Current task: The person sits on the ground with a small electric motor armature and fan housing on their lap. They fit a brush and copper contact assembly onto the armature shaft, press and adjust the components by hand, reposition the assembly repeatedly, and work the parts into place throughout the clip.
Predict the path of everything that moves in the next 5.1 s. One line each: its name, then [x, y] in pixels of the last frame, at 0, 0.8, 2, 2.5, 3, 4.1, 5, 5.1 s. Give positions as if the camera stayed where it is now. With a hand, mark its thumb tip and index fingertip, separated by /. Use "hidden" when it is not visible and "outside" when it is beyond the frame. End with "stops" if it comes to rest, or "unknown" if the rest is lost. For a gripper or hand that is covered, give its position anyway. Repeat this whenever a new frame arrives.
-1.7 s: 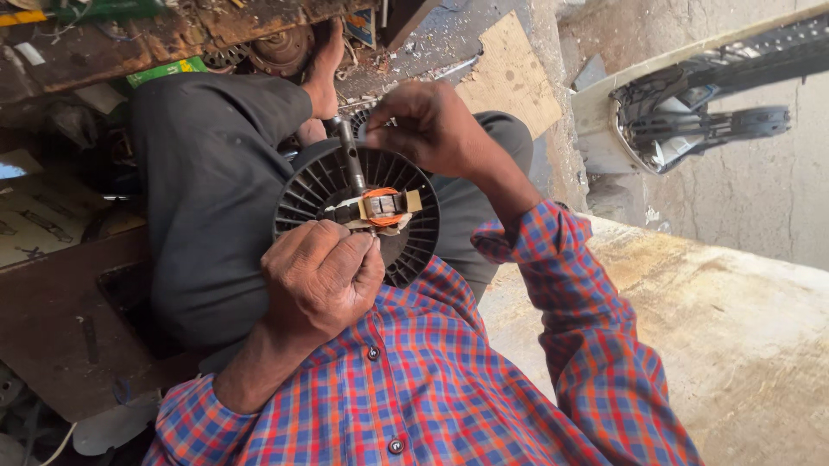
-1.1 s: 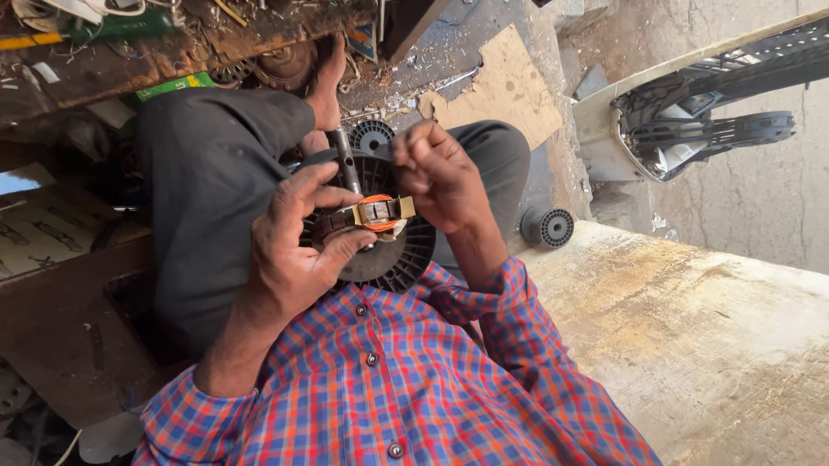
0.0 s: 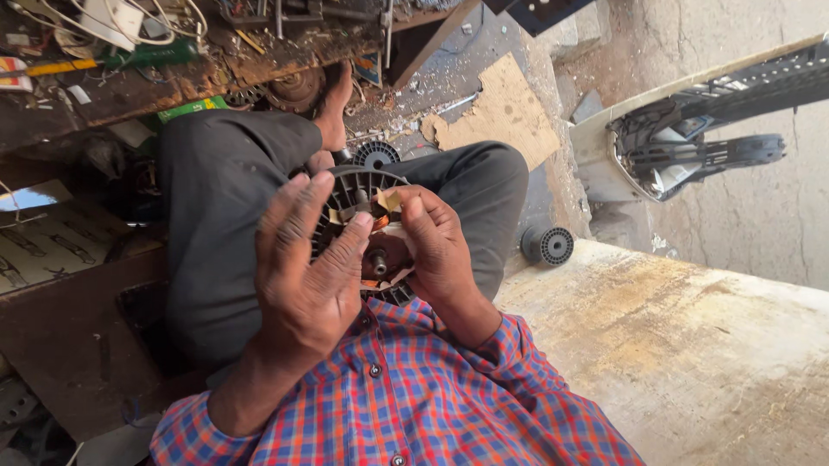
left hand: [365, 236]/[368, 212] [368, 262]/[351, 203] [389, 202]/[379, 190] [390, 275]/[389, 259] [394, 202]/[378, 198] [407, 195]/[389, 181] [377, 264]/[370, 257] [374, 260]/[365, 255]
right hand: [415, 202]/[384, 203] [397, 266]/[390, 225] [426, 229]/[423, 220] [402, 263]/[392, 252] [432, 151]/[435, 144] [451, 178]/[450, 174] [405, 204]/[398, 195] [397, 178]/[397, 173]

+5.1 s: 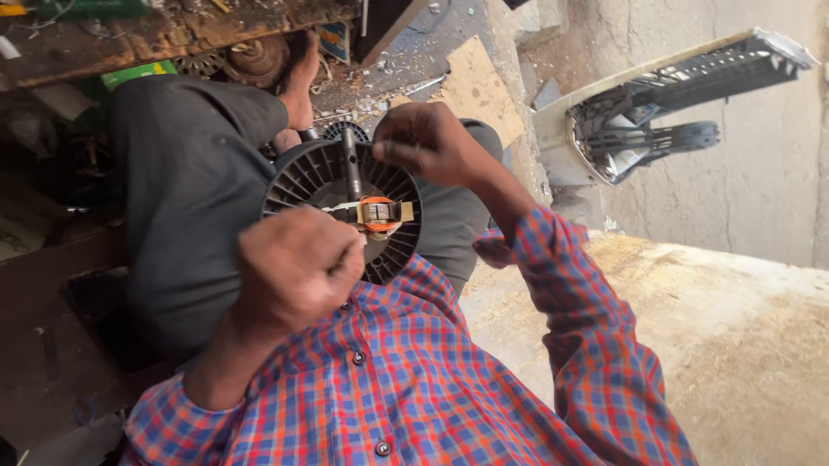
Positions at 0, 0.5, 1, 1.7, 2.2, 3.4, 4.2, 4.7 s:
motor armature with copper coil and steel shaft: [370, 212] [367, 221] [372, 221] [366, 226] [365, 224] [359, 201] [357, 216] [348, 212]
left hand: [359, 233]/[350, 228] [365, 181]/[361, 173] [355, 221]/[347, 216] [364, 262]/[362, 253] [363, 247]/[346, 177] [332, 202]/[310, 151] [344, 238]/[325, 168] [353, 241]/[335, 164]
right hand: [377, 152]/[376, 146] [417, 289]/[397, 272] [387, 149]/[387, 142] [386, 190]/[377, 182] [415, 138]/[409, 136] [409, 179]/[360, 154] [388, 231]/[365, 194] [368, 233]/[362, 189]

